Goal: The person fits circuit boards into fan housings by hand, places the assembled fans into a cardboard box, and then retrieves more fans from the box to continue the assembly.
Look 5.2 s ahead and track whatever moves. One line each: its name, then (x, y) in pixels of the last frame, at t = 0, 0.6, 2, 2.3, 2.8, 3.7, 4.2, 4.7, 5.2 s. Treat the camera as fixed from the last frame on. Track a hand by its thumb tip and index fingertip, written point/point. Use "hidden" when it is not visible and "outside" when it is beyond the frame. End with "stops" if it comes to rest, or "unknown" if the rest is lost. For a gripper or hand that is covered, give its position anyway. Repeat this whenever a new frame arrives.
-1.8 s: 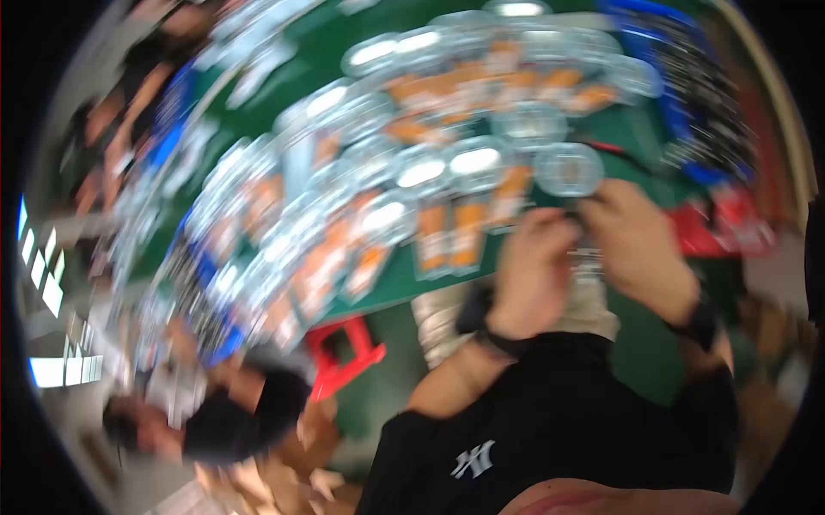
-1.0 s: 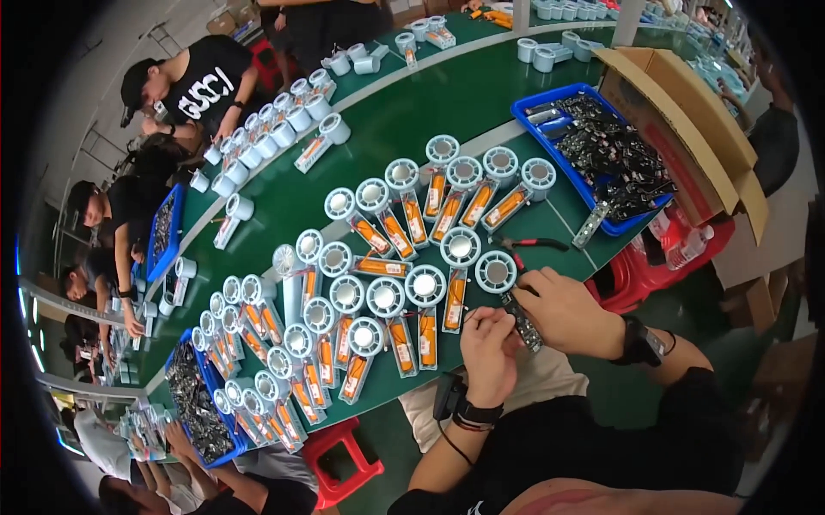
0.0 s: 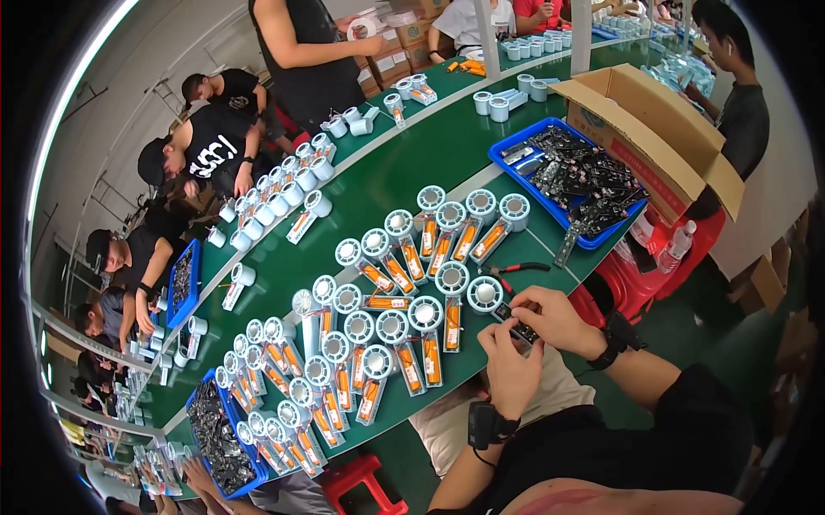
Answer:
light blue handheld fan housing: (496, 306) (492, 310) (430, 201) (300, 198) (307, 221) (268, 256) stops
light blue handheld fan housing: (311, 214) (311, 214) (311, 214) (311, 214) (311, 214) (231, 280) (220, 295) (454, 335) (486, 316)
black circuit board: (520, 328) (518, 330) hidden (325, 189) (322, 213) (284, 250) stops
left hand: (539, 342)/(513, 320) (530, 343)/(509, 315) outside outside outside outside outside outside outside
right hand: (516, 313)/(512, 306) (522, 336)/(518, 308) (496, 229)/(494, 206) (394, 186)/(392, 169) (370, 199)/(367, 191) (261, 272)/(250, 265) (279, 267)/(267, 270) (506, 320)/(480, 329) (519, 306)/(500, 309)

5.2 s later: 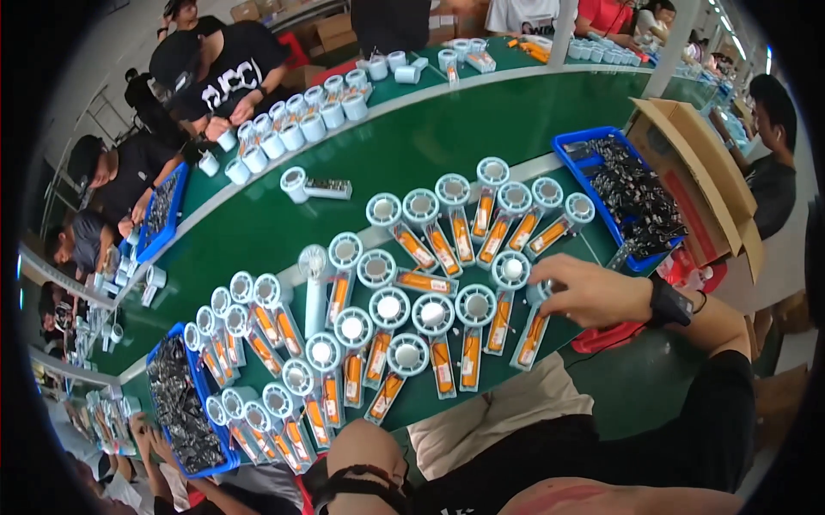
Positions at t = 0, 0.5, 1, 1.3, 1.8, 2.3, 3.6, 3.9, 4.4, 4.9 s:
light blue handheld fan housing: (538, 319) (511, 335) (525, 328) (521, 325) (515, 323) (522, 321) stops
black circuit board: (619, 256) (619, 256) (619, 256) (619, 256) (619, 256) (619, 256) (603, 251) (588, 254) (546, 380) (518, 371)
right hand: (558, 311)/(541, 313) (534, 332)/(518, 335) (532, 332)/(526, 331) (538, 331)/(531, 330) (544, 320)/(539, 319) (552, 289)/(553, 285) (591, 269)/(602, 250) (581, 276)/(590, 256) (537, 379)/(530, 355) (544, 344)/(539, 324)

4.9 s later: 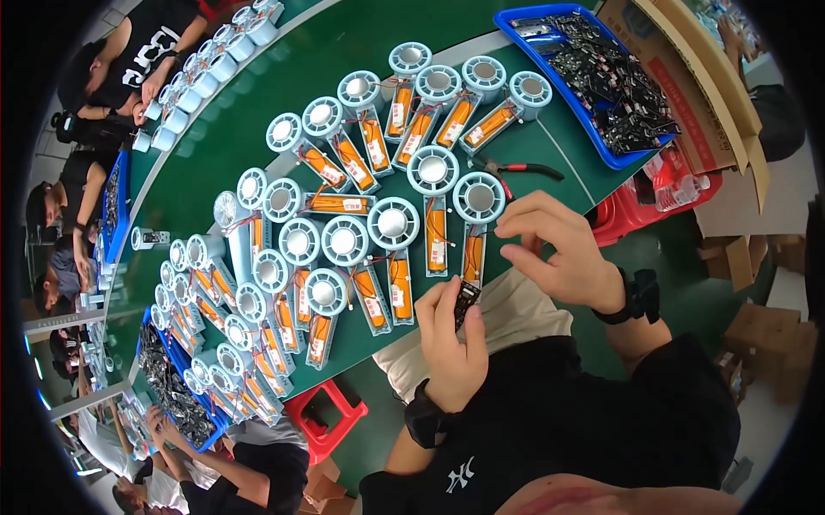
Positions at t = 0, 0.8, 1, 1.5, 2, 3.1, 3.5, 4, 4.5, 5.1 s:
black circuit board: (465, 303) (457, 300) (478, 279) (476, 281) (469, 290) (458, 295) (455, 295) (454, 293) (461, 298) (463, 308)
left hand: (472, 310)/(455, 280) (477, 292)/(458, 258) (487, 272)/(466, 245) (483, 270)/(471, 250) (481, 268)/(467, 256) (479, 283)/(467, 260) (476, 283)/(467, 260) (476, 281)/(469, 258) (483, 287)/(475, 262) (490, 294)/(480, 270)
right hand: (507, 260)/(497, 236) (495, 262)/(478, 260) (505, 243)/(495, 238) (493, 259)/(483, 251) (487, 265)/(485, 260) (481, 270)/(483, 268) (478, 270)/(480, 266) (481, 271)/(483, 266) (486, 277)/(489, 272) (495, 281)/(481, 277)

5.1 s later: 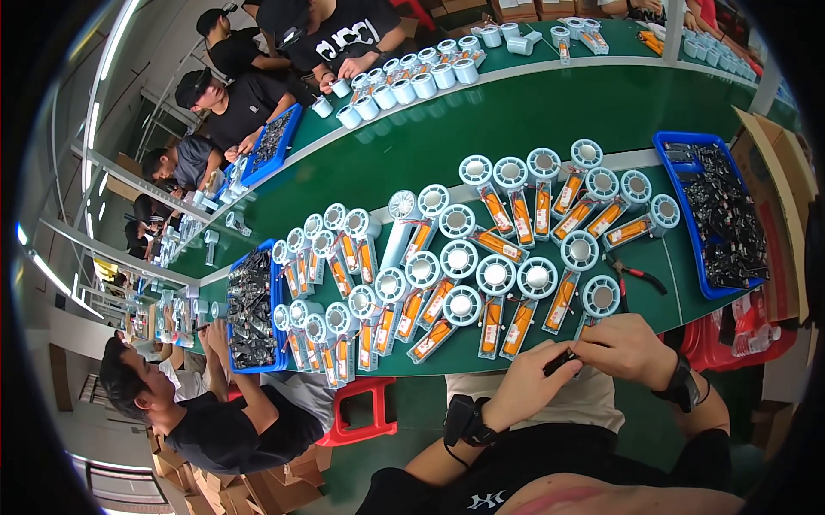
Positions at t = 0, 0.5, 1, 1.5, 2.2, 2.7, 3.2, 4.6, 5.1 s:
black circuit board: (558, 363) (560, 364) (559, 367) (561, 362) (565, 351) (564, 350) (556, 352) (578, 351) (569, 355)
left hand: (578, 366)/(577, 345) (578, 367)/(576, 345) (578, 369)/(575, 342) (576, 365)/(570, 336) (574, 358)/(570, 330) (572, 358)/(570, 330) (570, 357)/(568, 326) (578, 353)/(583, 332) (575, 360)/(573, 334)
right hand: (586, 356)/(578, 348) (590, 358)/(582, 349) (593, 360)/(594, 353) (595, 341)/(595, 333) (593, 340)/(592, 331) (593, 338)/(596, 328) (586, 339)/(584, 330) (592, 350)/(591, 338) (603, 343)/(604, 336)

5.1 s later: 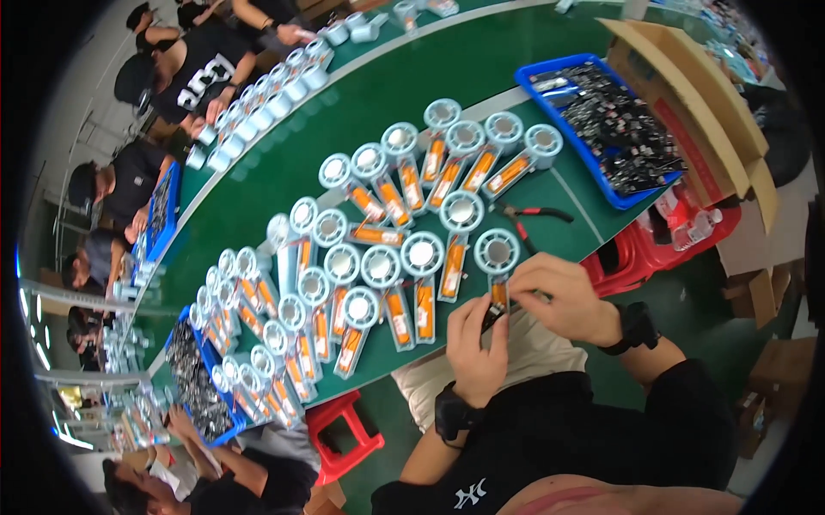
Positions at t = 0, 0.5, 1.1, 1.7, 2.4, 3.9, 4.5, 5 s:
light blue handheld fan housing: (498, 276) (496, 278) (496, 269) (495, 275) (501, 272) (505, 268) (519, 254) (521, 258)
black circuit board: (491, 317) (483, 325) (489, 313) (480, 319) (484, 318) (505, 304) (508, 299) (510, 296)
left hand: (500, 320)/(485, 296) (499, 321)/(483, 298) (499, 320)/(487, 294) (494, 320)/(480, 294) (494, 320)/(481, 296) (504, 314)/(498, 286) (527, 304)/(520, 279) (527, 304)/(519, 275)
right hand: (519, 294)/(516, 288) (503, 293)/(497, 289) (508, 289)/(505, 279) (505, 294)/(501, 286) (501, 296)/(499, 292) (514, 296)/(512, 292) (548, 268)/(541, 251) (548, 272)/(542, 251)

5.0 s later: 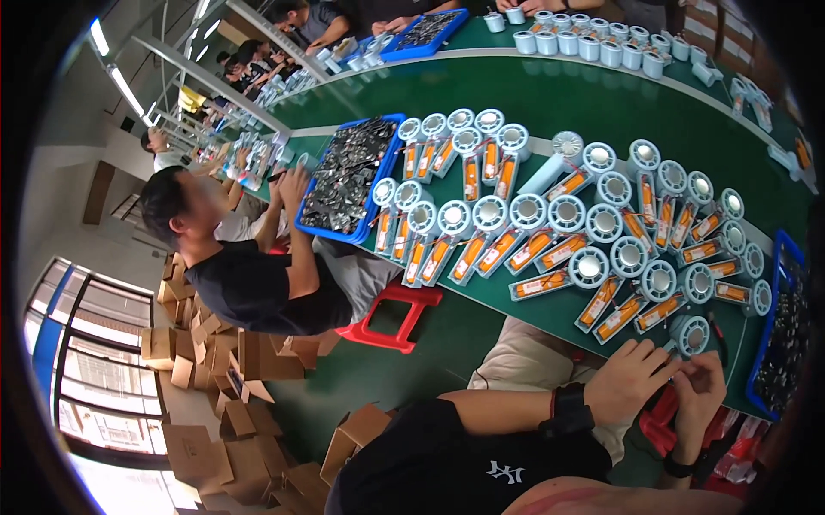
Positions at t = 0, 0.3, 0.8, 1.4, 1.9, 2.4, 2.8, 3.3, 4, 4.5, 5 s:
black circuit board: (656, 366) (657, 366) (648, 362) (649, 364) (646, 368) (644, 363) (643, 360) (643, 361) (642, 361) (642, 378) (656, 381)
left hand: (659, 383)/(677, 360) (650, 378)/(668, 353) (652, 369)/(667, 344) (642, 371)/(660, 349) (637, 371)/(656, 354) (647, 366)/(663, 350) (647, 366)/(659, 345) (650, 368)/(653, 346) (648, 370)/(650, 349) (646, 371)/(654, 355) (659, 367)/(662, 355)
right hand: (679, 379)/(694, 361) (670, 370)/(679, 358) (668, 370)/(670, 355) (669, 374)/(668, 360) (656, 379)/(658, 365) (656, 370)/(656, 367) (663, 374)/(665, 359) (664, 364)/(672, 358) (668, 364)/(675, 354) (664, 376)/(670, 359) (671, 368)/(677, 358)

